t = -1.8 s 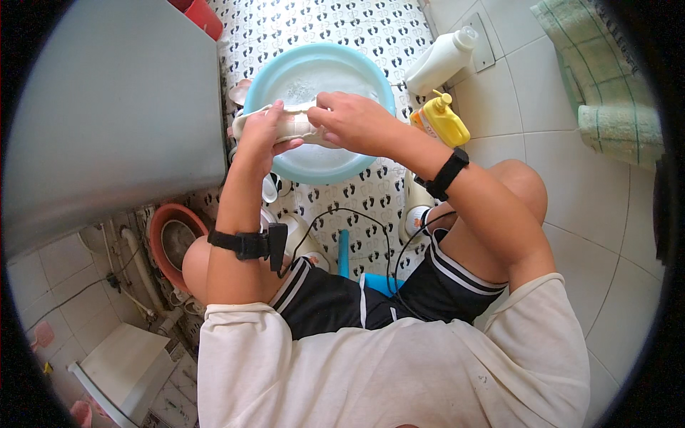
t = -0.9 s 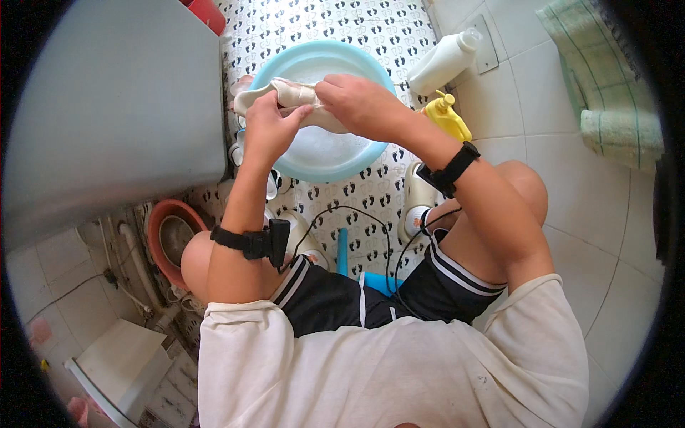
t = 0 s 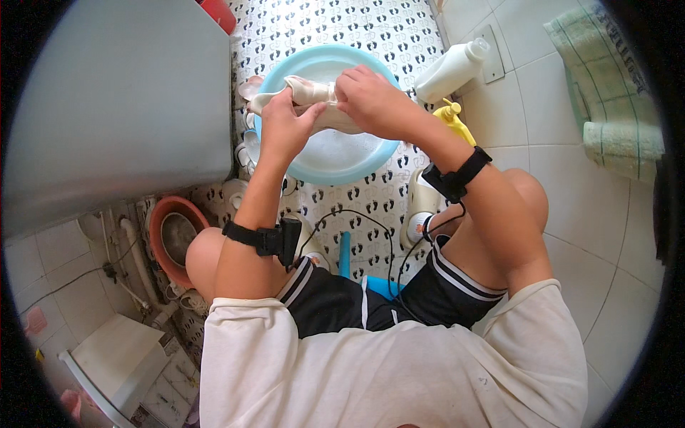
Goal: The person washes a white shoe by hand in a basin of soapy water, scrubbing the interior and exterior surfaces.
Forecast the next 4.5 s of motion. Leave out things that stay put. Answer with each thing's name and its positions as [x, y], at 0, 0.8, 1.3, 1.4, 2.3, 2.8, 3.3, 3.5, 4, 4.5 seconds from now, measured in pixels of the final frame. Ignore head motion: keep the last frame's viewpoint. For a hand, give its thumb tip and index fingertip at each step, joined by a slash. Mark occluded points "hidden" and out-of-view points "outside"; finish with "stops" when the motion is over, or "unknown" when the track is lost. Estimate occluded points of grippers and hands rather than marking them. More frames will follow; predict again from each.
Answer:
white lace-up shoe: [312, 103] [313, 99] [306, 98] [309, 96] [309, 95] [308, 95] [297, 95] [303, 93] [308, 94] [290, 92]
left hand: [322, 106]/[310, 94] [321, 101]/[309, 90] [317, 100]/[304, 91] [321, 101]/[307, 91] [316, 98]/[302, 88] [327, 102]/[311, 91] [296, 96]/[278, 85] [305, 94]/[291, 88] [321, 99]/[306, 89] [292, 94]/[275, 83]
right hand: [341, 107]/[343, 96] [335, 111]/[341, 101] [332, 109]/[335, 103] [333, 111]/[339, 105] [333, 117]/[345, 99] [333, 113]/[346, 95] [332, 110]/[335, 103] [337, 108]/[347, 95] [337, 104]/[344, 95] [334, 122]/[348, 119]

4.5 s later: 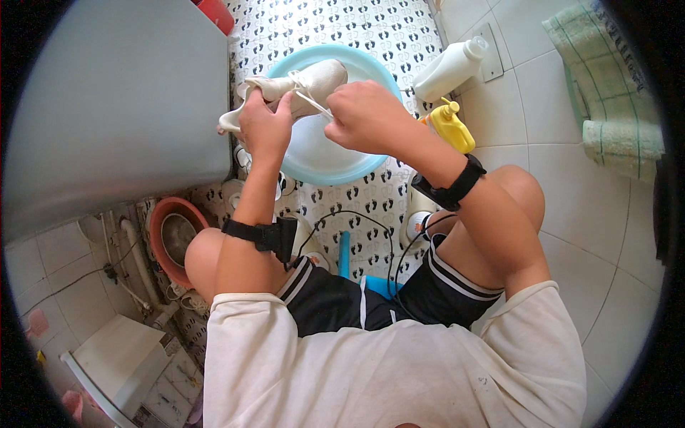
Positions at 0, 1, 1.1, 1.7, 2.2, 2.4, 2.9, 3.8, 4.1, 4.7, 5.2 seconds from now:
white lace-up shoe: [289, 92] [298, 90] [296, 89] [302, 87] [300, 89] [292, 87] [304, 89] [301, 87] [306, 92] [304, 93] [285, 87]
left hand: [291, 94]/[274, 83] [304, 94]/[288, 86] [300, 93]/[284, 86] [311, 91]/[297, 84] [308, 93]/[293, 85] [292, 88]/[276, 81] [314, 94]/[301, 86] [301, 90]/[286, 82] [319, 95]/[309, 83] [318, 96]/[308, 83] [292, 94]/[284, 82]
right hand: [333, 122]/[348, 118] [329, 106]/[339, 100] [328, 108]/[339, 101] [327, 103]/[336, 87] [328, 104]/[335, 94] [325, 111]/[333, 100] [323, 104]/[334, 89] [346, 101]/[349, 89] [337, 84]/[344, 73] [334, 65]/[330, 56] [353, 72]/[363, 72]

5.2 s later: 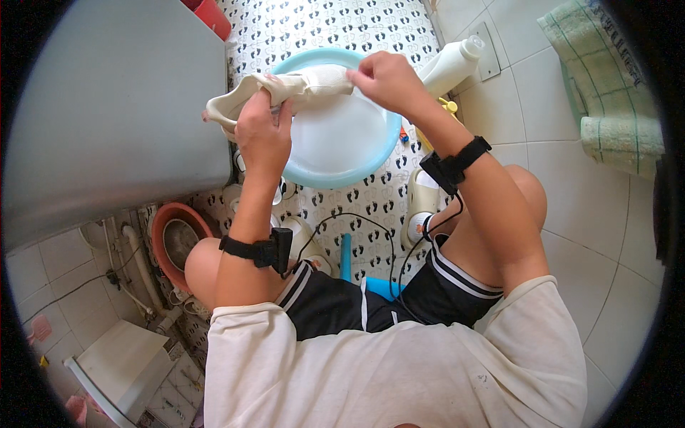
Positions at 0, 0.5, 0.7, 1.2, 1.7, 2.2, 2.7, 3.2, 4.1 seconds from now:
white lace-up shoe: [281, 92] [293, 91] [295, 91] [300, 94] [283, 99] [287, 103] [304, 109] [307, 114] [299, 101]
left hand: [289, 98]/[281, 87] [310, 102]/[304, 93] [308, 103]/[302, 96] [311, 106]/[306, 98] [288, 102]/[282, 91] [285, 105]/[276, 88] [301, 114]/[298, 93] [308, 125]/[302, 105] [302, 116]/[291, 112]
right hand: [350, 75]/[360, 75] [328, 82]/[339, 84] [333, 75]/[338, 79] [331, 62]/[328, 57] [348, 69]/[354, 63] [357, 57]/[361, 51] [328, 107]/[323, 103] [326, 116]/[325, 109] [326, 118]/[331, 106]

